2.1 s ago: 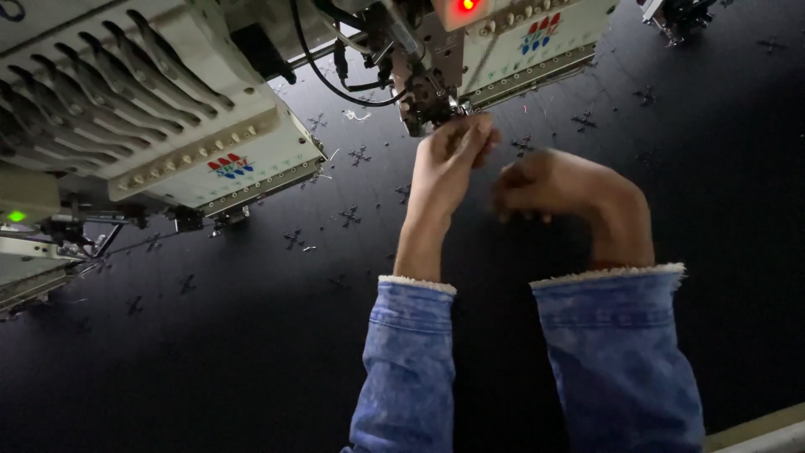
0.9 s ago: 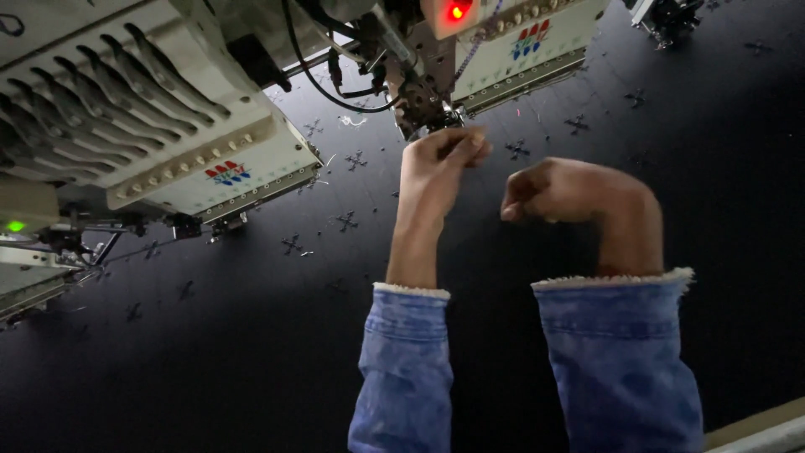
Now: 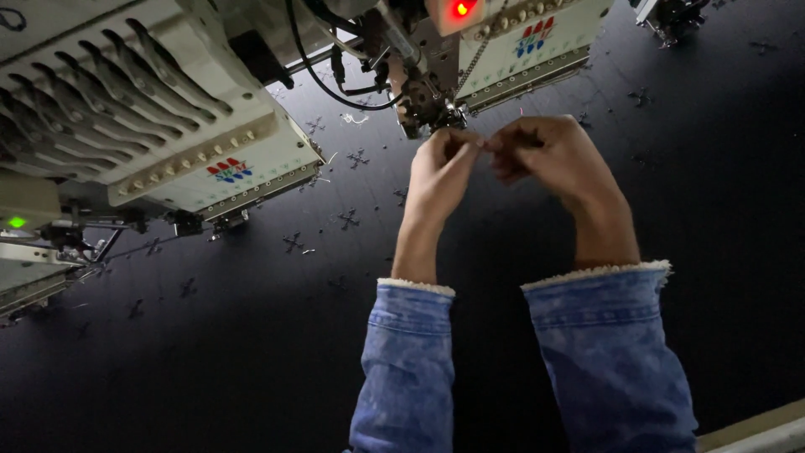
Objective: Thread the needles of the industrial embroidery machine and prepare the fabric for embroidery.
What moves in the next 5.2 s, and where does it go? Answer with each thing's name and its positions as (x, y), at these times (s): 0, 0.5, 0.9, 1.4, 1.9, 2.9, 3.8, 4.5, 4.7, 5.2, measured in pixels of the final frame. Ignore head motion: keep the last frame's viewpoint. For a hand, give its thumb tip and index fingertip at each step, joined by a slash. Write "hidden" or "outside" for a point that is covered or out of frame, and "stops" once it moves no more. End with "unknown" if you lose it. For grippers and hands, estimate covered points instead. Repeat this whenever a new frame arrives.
thin embroidery thread: (484, 143) (473, 141) (469, 123) (467, 119) (465, 135) (485, 147) (474, 131) (468, 122) stops
left hand: (475, 142)/(483, 140) (462, 131)/(460, 134) (450, 125)/(446, 128) (450, 126)/(446, 126) (451, 131)/(454, 117) (478, 142)/(485, 136) (453, 122)/(450, 130) (448, 133)/(450, 128) stops
right hand: (510, 144)/(491, 138) (490, 145)/(481, 140) (475, 122)/(483, 120) (477, 119)/(480, 120) (474, 144)/(480, 146) (498, 162)/(481, 154) (487, 135)/(487, 129) (477, 123)/(483, 124) stops

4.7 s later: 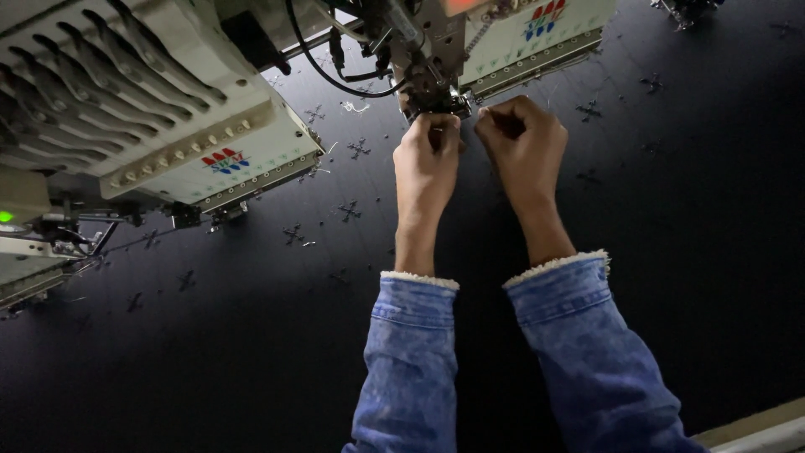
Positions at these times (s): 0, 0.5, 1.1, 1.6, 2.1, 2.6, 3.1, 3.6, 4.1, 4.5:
left hand: (453, 123)/(456, 119) (454, 124)/(457, 120) (454, 123)/(457, 120) (454, 123)/(460, 116) (459, 127)/(463, 106) (461, 134)/(463, 97) stops

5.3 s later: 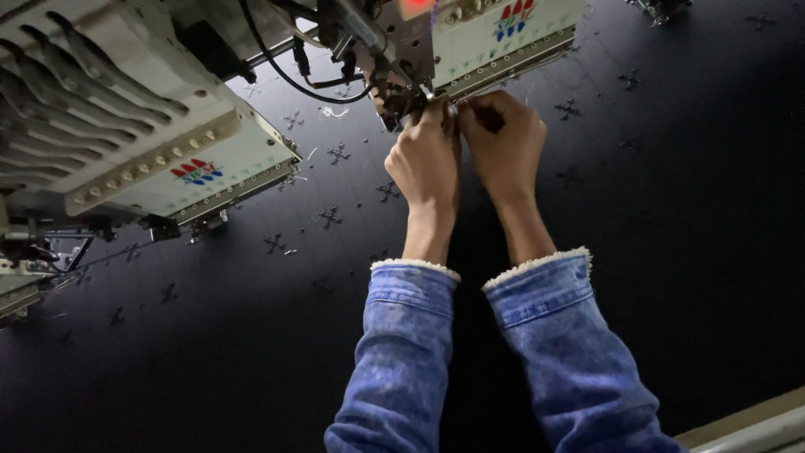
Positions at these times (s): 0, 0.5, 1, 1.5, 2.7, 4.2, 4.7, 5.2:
thin embroidery thread: (454, 107) (453, 107) (452, 105) (456, 114) (455, 139) (461, 156) (463, 161) (467, 181)
left hand: (445, 116)/(440, 106) (445, 121)/(437, 104) (445, 113)/(441, 104) (448, 134)/(448, 126) (471, 192)/(478, 190) (489, 233)/(503, 228) (492, 235)/(508, 228) (510, 302)/(528, 302)
right hand: (469, 102)/(468, 106) (467, 100)/(466, 100) (470, 100)/(466, 99) (480, 110)/(470, 103) (479, 114)/(459, 107) (454, 119)/(446, 108) (471, 121)/(458, 103) (462, 140)/(474, 157)

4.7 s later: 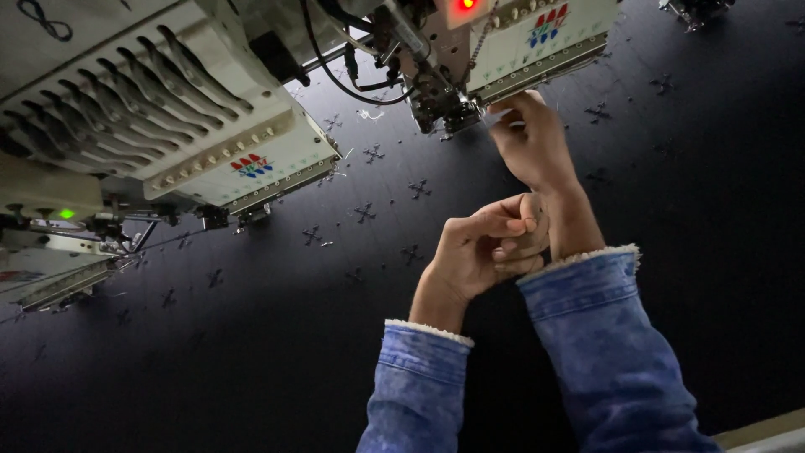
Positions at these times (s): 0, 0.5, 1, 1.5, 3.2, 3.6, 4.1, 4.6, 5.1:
thin embroidery thread: (493, 161) (496, 180) (488, 166) hidden hidden hidden hidden hidden hidden
left hand: (520, 230)/(536, 224) (537, 293)/(554, 293) (517, 243)/(514, 242) (464, 184)/(473, 172) unknown
right hand: (501, 124)/(488, 107) (491, 142)/(502, 159) (500, 81)/(502, 101) (562, 117)/(544, 108) unknown

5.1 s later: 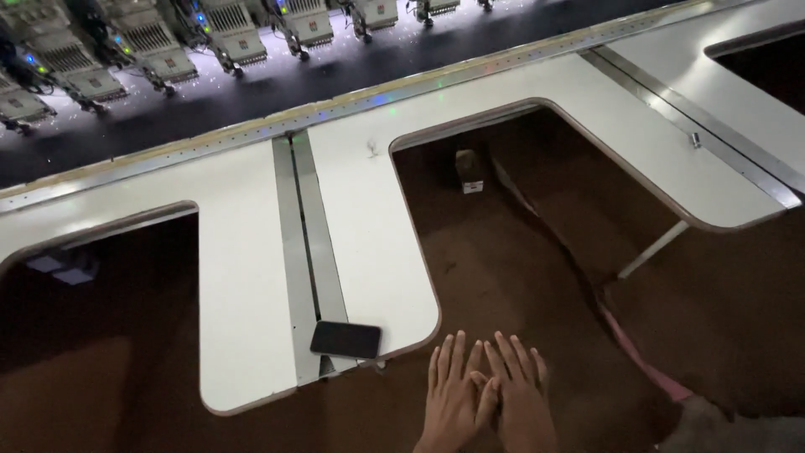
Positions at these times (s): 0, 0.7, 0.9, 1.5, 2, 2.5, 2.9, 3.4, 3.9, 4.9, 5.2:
left hand: (494, 381)/(480, 341) (674, 304)/(650, 270) (720, 265)/(692, 239) outside outside outside (679, 229)/(670, 190) (653, 253)/(640, 218) (791, 243)/(774, 224) (646, 270)/(638, 253) (566, 301)/(546, 289)
right hand: (478, 375)/(487, 343) (642, 303)/(649, 275) (682, 271)/(690, 244) outside/(804, 140) outside (804, 171)/outside (699, 210)/(693, 180) (660, 235)/(645, 207) outside/(804, 197) (675, 250)/(658, 226) (583, 292)/(568, 261)

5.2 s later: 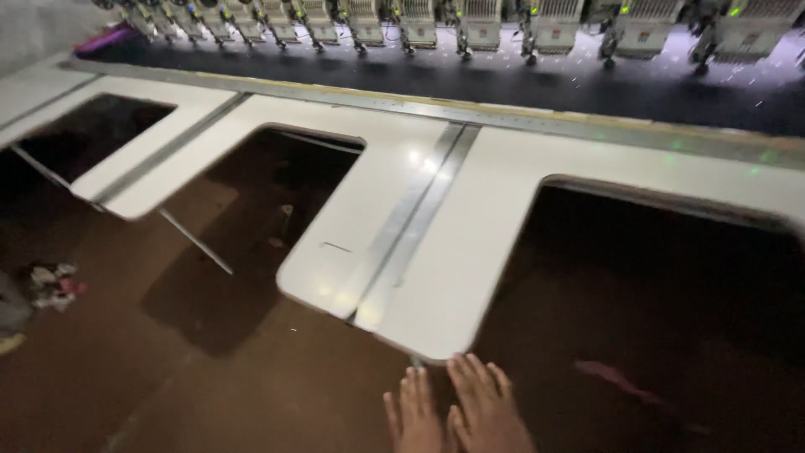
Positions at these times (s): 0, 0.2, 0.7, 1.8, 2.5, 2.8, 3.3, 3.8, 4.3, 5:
left hand: (444, 409)/(418, 375) (391, 389)/(370, 350) (340, 349)/(323, 302) (332, 325)/(336, 316) (341, 310)/(340, 307) (331, 315)/(334, 312) (326, 334)/(338, 314) (242, 348)/(256, 324) (260, 283)/(269, 267) (227, 184)/(238, 177)
right hand: (451, 411)/(448, 367) (385, 390)/(385, 351) (334, 344)/(339, 313) (357, 348)/(371, 341) (370, 350)/(376, 341) (355, 348)/(352, 333) (339, 346)/(345, 315) (250, 353)/(264, 321) (253, 279)/(262, 250) (232, 188)/(241, 169)

